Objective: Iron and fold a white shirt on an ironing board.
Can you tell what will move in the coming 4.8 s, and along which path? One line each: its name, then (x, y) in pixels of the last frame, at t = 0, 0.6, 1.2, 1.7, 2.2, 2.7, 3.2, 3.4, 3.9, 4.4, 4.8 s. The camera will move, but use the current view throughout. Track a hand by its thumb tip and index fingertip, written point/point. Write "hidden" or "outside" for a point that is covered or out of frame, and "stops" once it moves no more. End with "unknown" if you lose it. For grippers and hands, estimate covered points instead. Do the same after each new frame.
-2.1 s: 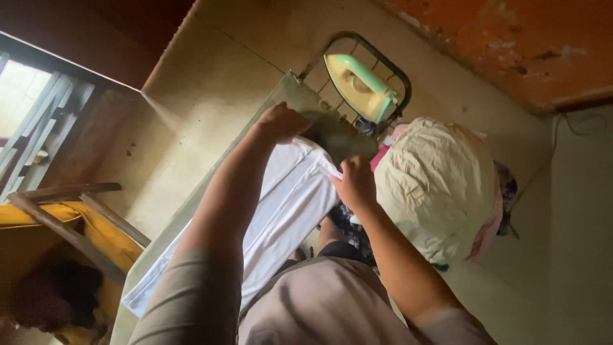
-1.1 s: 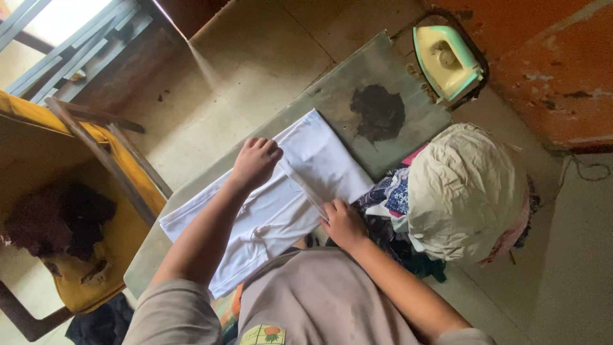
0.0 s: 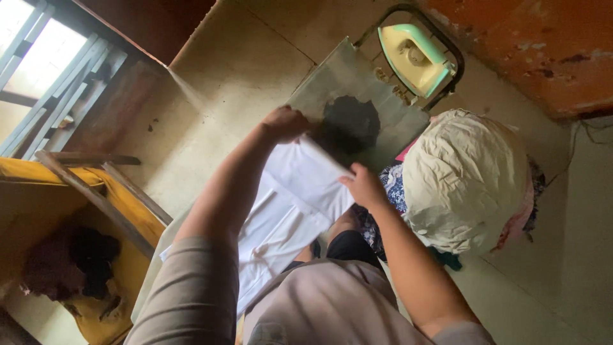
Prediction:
white shirt: (287, 206) (240, 234) (237, 240) (271, 194) (265, 192) (257, 217) (273, 224) (270, 221) (280, 229) (279, 238) (289, 267)
left hand: (300, 139)/(304, 134) (205, 205)/(210, 205) (250, 205)/(250, 184) (272, 122)/(271, 122) (219, 184)/(221, 185) (254, 202)/(235, 181) (275, 258)/(266, 264) (275, 253)/(271, 258) (275, 286)/(286, 272) (277, 278)/(284, 261) (304, 302)/(293, 293)
right hand: (340, 177)/(351, 170) (271, 274)/(274, 259) (280, 226)/(286, 197) (317, 166)/(331, 162) (267, 251)/(266, 240) (283, 243)/(269, 218) (282, 213)/(293, 191) (277, 211)/(282, 196) (305, 208)/(304, 210) (303, 229)/(287, 217) (270, 226)/(272, 227)

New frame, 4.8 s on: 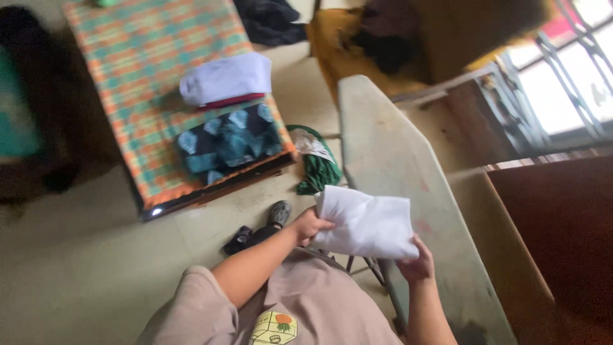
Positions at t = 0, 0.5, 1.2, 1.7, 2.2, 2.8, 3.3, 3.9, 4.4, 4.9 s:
white shirt: (366, 223) (282, 173) (275, 158) (272, 157) (274, 150) (227, 48) (221, 45) outside (204, 25) (219, 59)
left hand: (334, 224)/(338, 212) (247, 193)/(248, 180) (244, 163)/(241, 162) (243, 169)/(231, 166) (248, 165)/(231, 156) (192, 69)/(166, 52) (195, 72)/(168, 59) (178, 44)/(178, 47) (139, 25)/(163, 33) (188, 77)/(183, 77)
right hand: (417, 233)/(402, 223) (321, 175)/(314, 150) (301, 140)/(301, 135) (298, 142)/(306, 133) (300, 136)/(305, 122) (266, 42)/(260, 28) (261, 51)/(255, 37) outside (244, 31)/(243, 26) (262, 56)/(266, 58)

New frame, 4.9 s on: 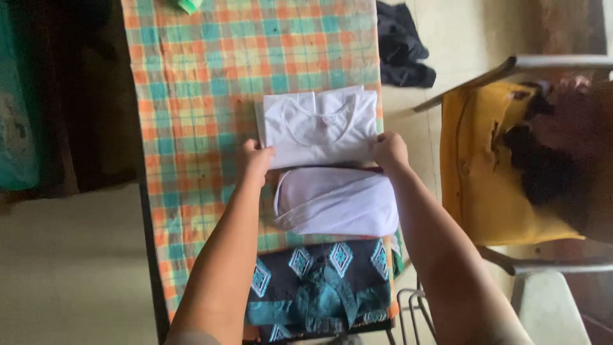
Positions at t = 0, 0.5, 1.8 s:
left hand: (275, 145)/(270, 141) (285, 138)/(278, 115) outside
right hand: (371, 136)/(375, 135) (362, 144)/(373, 117) outside

